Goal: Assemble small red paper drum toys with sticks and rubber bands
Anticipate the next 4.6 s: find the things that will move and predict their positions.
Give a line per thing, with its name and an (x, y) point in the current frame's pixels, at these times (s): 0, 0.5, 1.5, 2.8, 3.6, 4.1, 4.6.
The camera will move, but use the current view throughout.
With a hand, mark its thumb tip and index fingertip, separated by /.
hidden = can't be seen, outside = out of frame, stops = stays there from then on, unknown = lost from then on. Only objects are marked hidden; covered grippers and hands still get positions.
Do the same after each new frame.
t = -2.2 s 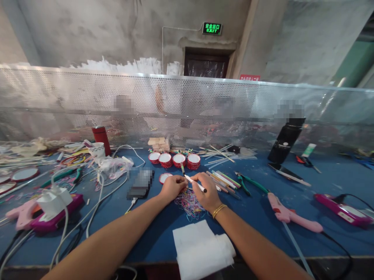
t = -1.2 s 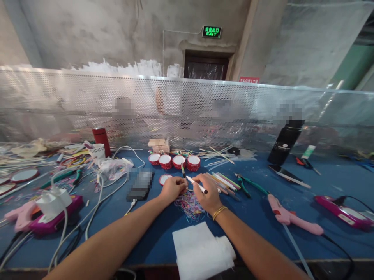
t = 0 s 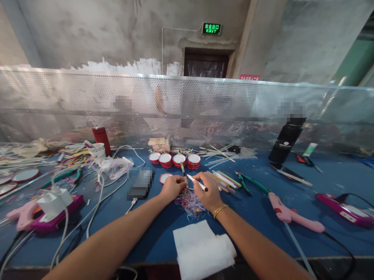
white marker with black tip: (198, 183) (197, 183) (196, 184) (196, 184) (198, 182) (205, 175) (207, 171)
left hand: (189, 183)/(186, 186) (190, 183)/(186, 186) (190, 183)/(187, 185) (190, 182)/(187, 186) (191, 182)/(187, 186) (191, 179)/(188, 182) (193, 174)/(191, 177)
right hand: (195, 181)/(194, 182) (195, 181)/(193, 183) (195, 182)/(193, 184) (194, 182)/(192, 183) (196, 181)/(194, 182) (202, 173)/(198, 170) (200, 173)/(201, 170)

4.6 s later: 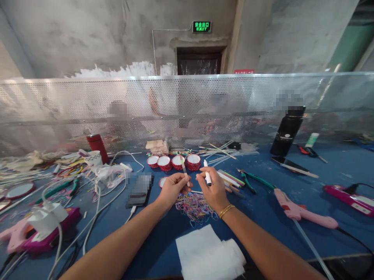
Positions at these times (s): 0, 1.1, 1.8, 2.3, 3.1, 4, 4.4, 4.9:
striped wooden craft stick: (184, 169) (188, 170) (189, 171) (190, 172) (185, 165) (176, 163) (177, 164) (180, 164)
white marker with black tip: (207, 173) (208, 165) (198, 172) (197, 172) (191, 168) (181, 163) (182, 164) (185, 165)
pale slim pen: (300, 170) (300, 170) (300, 170) (300, 170) (290, 165) (209, 159) (212, 159) (210, 164)
left hand: (192, 178)/(191, 180) (197, 179)/(192, 183) (195, 184)/(193, 186) (196, 184)/(193, 187) (193, 177)/(192, 181) (187, 173)/(187, 176) (188, 173)/(188, 177) (190, 175)/(189, 180)
right hand: (200, 175)/(200, 172) (207, 174)/(201, 167) (195, 185)/(193, 165) (192, 187)/(191, 165) (289, 162)/(289, 166) (211, 165)/(209, 165) (212, 162)/(213, 171) (212, 160)/(210, 164)

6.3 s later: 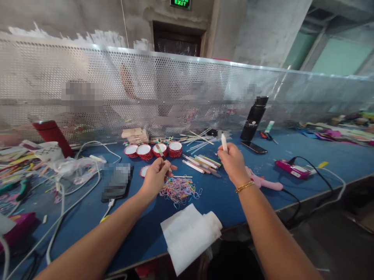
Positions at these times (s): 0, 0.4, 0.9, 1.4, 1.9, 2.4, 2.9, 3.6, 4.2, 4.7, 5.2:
striped wooden craft stick: (161, 154) (161, 154) (161, 152) (165, 156) (160, 158) (164, 157) (174, 158) (176, 161) (164, 156) stops
white marker with black tip: (224, 145) (219, 160) (204, 161) (208, 153) (192, 160) (197, 159) (202, 158) (201, 158) stops
clear marker cap: hidden hidden hidden hidden (178, 162) (185, 155) (189, 153) stops
left hand: (174, 161)/(170, 167) (171, 162)/(169, 163) (172, 163)/(171, 166) (172, 165)/(170, 170) (174, 165)/(171, 165) (173, 164)/(178, 163) (181, 168)/(189, 173) (187, 174)/(191, 173) (174, 165)/(176, 173) (173, 167)/(165, 175) (182, 171)/(166, 177)
right hand: (220, 152)/(218, 151) (216, 163)/(215, 166) (206, 165)/(208, 168) (197, 157)/(200, 158) (179, 165)/(182, 165) (188, 158)/(186, 161) (192, 156)/(190, 159) (192, 156)/(190, 159) (192, 156)/(189, 160) stops

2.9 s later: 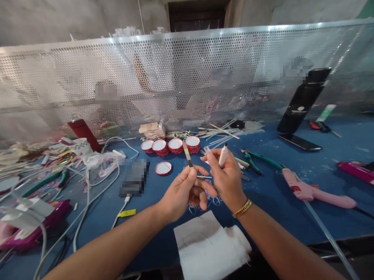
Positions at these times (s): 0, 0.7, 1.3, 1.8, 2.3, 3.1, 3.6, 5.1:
striped wooden craft stick: (188, 156) (190, 160) (176, 153) (174, 153) (176, 155) (178, 158) (181, 160) (168, 153)
white marker with black tip: (223, 156) (223, 156) (222, 156) (220, 155) (219, 155) (218, 157) (217, 157) (205, 165)
clear marker cap: (207, 150) (207, 151) (208, 151) (206, 152) (205, 152) (204, 153) (203, 153) (188, 164)
left hand: (196, 168)/(205, 175) (203, 176)/(209, 175) (188, 164)/(190, 173) (187, 166)/(178, 175) (197, 172)/(179, 177) (192, 168)/(191, 174) (195, 170)/(194, 174) (187, 162)/(186, 165)
right hand: (210, 154)/(208, 157) (210, 154)/(208, 157) (210, 153)/(207, 158) (208, 154)/(206, 160) (208, 155)/(206, 160) (207, 155)/(205, 160) (205, 156)/(204, 160) (192, 168)/(196, 168)

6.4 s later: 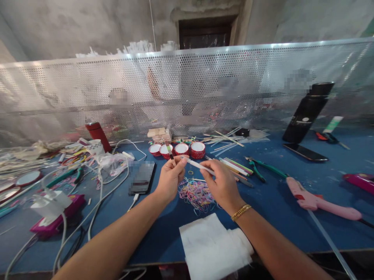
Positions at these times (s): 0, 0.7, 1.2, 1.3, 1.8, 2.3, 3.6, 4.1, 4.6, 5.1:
striped wooden craft stick: (170, 152) (172, 154) (174, 153) (174, 152) (178, 152) (181, 151) (184, 153) (191, 155) stops
white marker with black tip: (198, 166) (198, 168) (197, 167) (197, 167) (219, 163) (215, 161) hidden hidden hidden hidden
left hand: (187, 159)/(187, 160) (189, 160)/(189, 161) (190, 160)/(189, 161) (190, 159)/(189, 159) (189, 162)/(186, 165) (187, 161)/(189, 168) (191, 163)/(196, 165) (194, 165)/(195, 163) (196, 166)/(194, 170) (195, 169)/(193, 173)
right hand: (204, 169)/(201, 167) (202, 170)/(198, 169) (201, 170)/(199, 171) (201, 169)/(198, 169) (222, 174)/(223, 175) (226, 163)/(229, 165) (198, 171)/(198, 171) (195, 168)/(198, 173) (194, 172)/(198, 176) (194, 174)/(199, 177)

